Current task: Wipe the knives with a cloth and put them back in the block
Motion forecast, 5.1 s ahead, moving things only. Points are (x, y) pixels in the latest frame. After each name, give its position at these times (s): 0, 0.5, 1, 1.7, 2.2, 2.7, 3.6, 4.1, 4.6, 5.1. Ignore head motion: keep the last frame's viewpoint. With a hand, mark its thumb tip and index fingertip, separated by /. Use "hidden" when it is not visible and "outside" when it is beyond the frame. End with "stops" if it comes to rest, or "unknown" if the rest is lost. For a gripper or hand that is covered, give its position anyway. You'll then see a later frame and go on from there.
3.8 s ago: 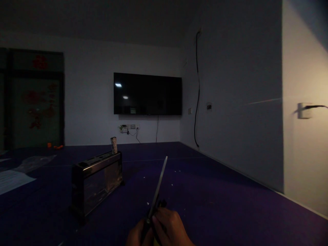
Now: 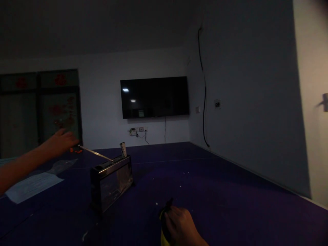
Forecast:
slim black-handled knife: (89, 151) (113, 145) (113, 158) (113, 153) (113, 153) (121, 146) (174, 137) (201, 144) (201, 146) (197, 148)
cleaver with patterned handle: (124, 151) (124, 151) (124, 151) (124, 151) (124, 151) (134, 146) (186, 144) (205, 152) (203, 153) (190, 154)
knife block: (112, 182) (112, 182) (112, 182) (112, 182) (115, 179) (118, 176) (177, 165) (205, 177) (203, 177) (197, 175)
grey and yellow cloth: (166, 226) (165, 216) (164, 217) (164, 221) (159, 221) (154, 228) (161, 231) stops
left hand: (72, 144)/(76, 143) (111, 135)/(114, 136) (112, 152)/(114, 156) (99, 160)/(81, 164) unknown
right hand: (168, 214)/(167, 224) (166, 217)/(166, 223) (165, 220)/(164, 226) (165, 220)/(165, 227) (163, 221)/(167, 227) (169, 206)/(165, 198) (188, 160)/(203, 149) (207, 166)/(230, 161) (206, 166)/(229, 163) (205, 160)/(226, 155)

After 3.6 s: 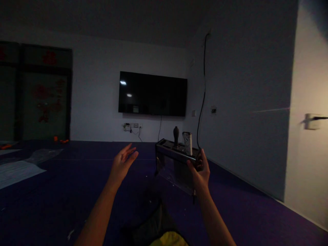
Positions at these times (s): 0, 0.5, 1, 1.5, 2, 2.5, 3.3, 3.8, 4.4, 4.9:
slim black-handled knife: (176, 137) (200, 147) (200, 149) stops
cleaver with patterned handle: (188, 145) (206, 154) stops
knife block: (177, 165) (202, 179) stops
grey and yellow cloth: (159, 229) (159, 229) (159, 229) (159, 229) (159, 229) (159, 229) hidden hidden (212, 216) (212, 216)
left hand: (137, 152)/(132, 145) (128, 151)/(129, 153) (126, 156)/(125, 161) (120, 159)/(120, 161) (118, 157)/(116, 165) (120, 154)/(119, 159) (119, 152)/(119, 158) (120, 153)/(120, 158) (129, 151)/(131, 162) (184, 208)/(171, 214)
right hand: (188, 161)/(202, 151) (204, 168)/(225, 166) (202, 168)/(224, 167) (205, 162)/(226, 160) (158, 198)/(154, 182) (171, 194)/(162, 187) unknown

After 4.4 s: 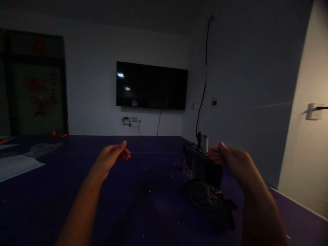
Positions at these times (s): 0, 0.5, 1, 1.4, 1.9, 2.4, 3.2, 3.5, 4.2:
slim black-handled knife: (199, 140) (199, 140) (199, 140) (199, 140) (199, 140) (199, 140) (198, 139) (196, 128) (153, 133)
cleaver with patterned handle: (206, 146) (206, 146) (206, 146) (206, 146) (206, 146) (206, 146) (205, 147) (204, 141) (172, 144)
knife block: (201, 167) (201, 167) (201, 167) (201, 167) (201, 167) (201, 167) (199, 167) (191, 150) (149, 166)
left hand: (127, 143)/(129, 154) (183, 197)/(170, 202) (185, 190)/(169, 201) (176, 188)/(173, 198) (121, 141)/(120, 142) (97, 138)/(102, 142) (101, 138)/(105, 143) (108, 136)/(111, 141) (131, 148)/(129, 137)
right hand: (216, 145)/(208, 153) (151, 165)/(144, 177) (152, 163)/(148, 177) (154, 157)/(141, 169) (185, 143)/(179, 144) (200, 153)/(229, 151) (200, 156)/(222, 157) (199, 151)/(218, 144) (167, 160)/(171, 145)

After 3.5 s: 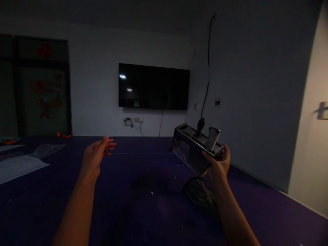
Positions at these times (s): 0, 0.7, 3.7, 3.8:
slim black-handled knife: (200, 128) (156, 133) hidden (111, 140)
cleaver with patterned handle: (212, 140) (175, 144) (123, 132) (125, 122)
knife block: (196, 151) (152, 167) (109, 170) (109, 170)
grey and yellow cloth: (204, 197) (204, 197) (160, 214) (160, 214)
left hand: (111, 137)/(113, 141) (133, 148)/(131, 138) (127, 119)/(127, 121) (132, 101)/(132, 102)
right hand: (203, 152)/(223, 144) (170, 161)/(174, 146) (167, 198)/(162, 208) (168, 197)/(163, 208)

